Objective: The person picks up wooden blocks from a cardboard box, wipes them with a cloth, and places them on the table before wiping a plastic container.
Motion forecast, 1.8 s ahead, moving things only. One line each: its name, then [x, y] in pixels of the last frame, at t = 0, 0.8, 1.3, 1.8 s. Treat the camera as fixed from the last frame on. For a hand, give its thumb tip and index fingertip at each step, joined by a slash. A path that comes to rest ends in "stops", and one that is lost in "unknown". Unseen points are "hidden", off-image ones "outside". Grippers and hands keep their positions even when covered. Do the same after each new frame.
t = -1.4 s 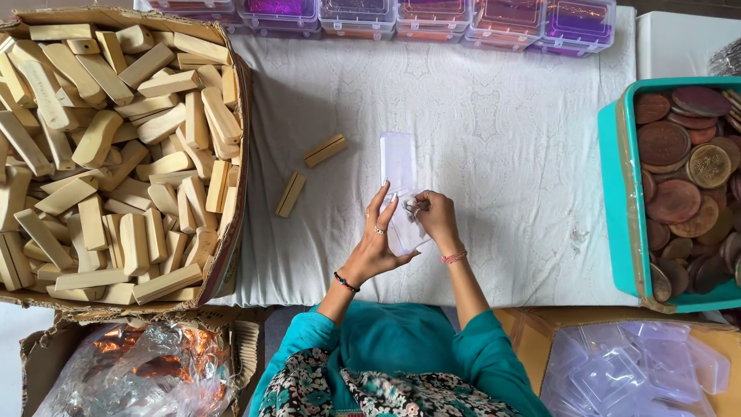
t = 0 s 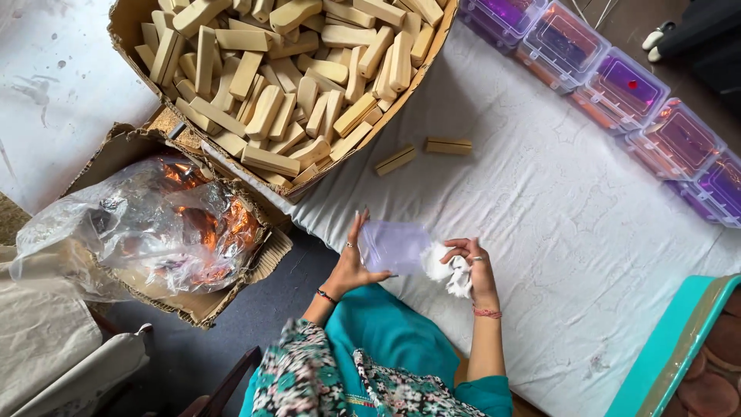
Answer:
clear plastic container: [393, 247] [348, 211] stops
white cloth: [447, 268] [423, 291] [324, 178] [341, 151]
left hand: [392, 276]/[353, 214] [416, 305]/[415, 266] [329, 178]/[324, 176] [356, 162]/[343, 163]
right hand: [476, 237]/[447, 244] [425, 289]/[434, 270] [432, 262]/[429, 248] [443, 260]/[439, 252]

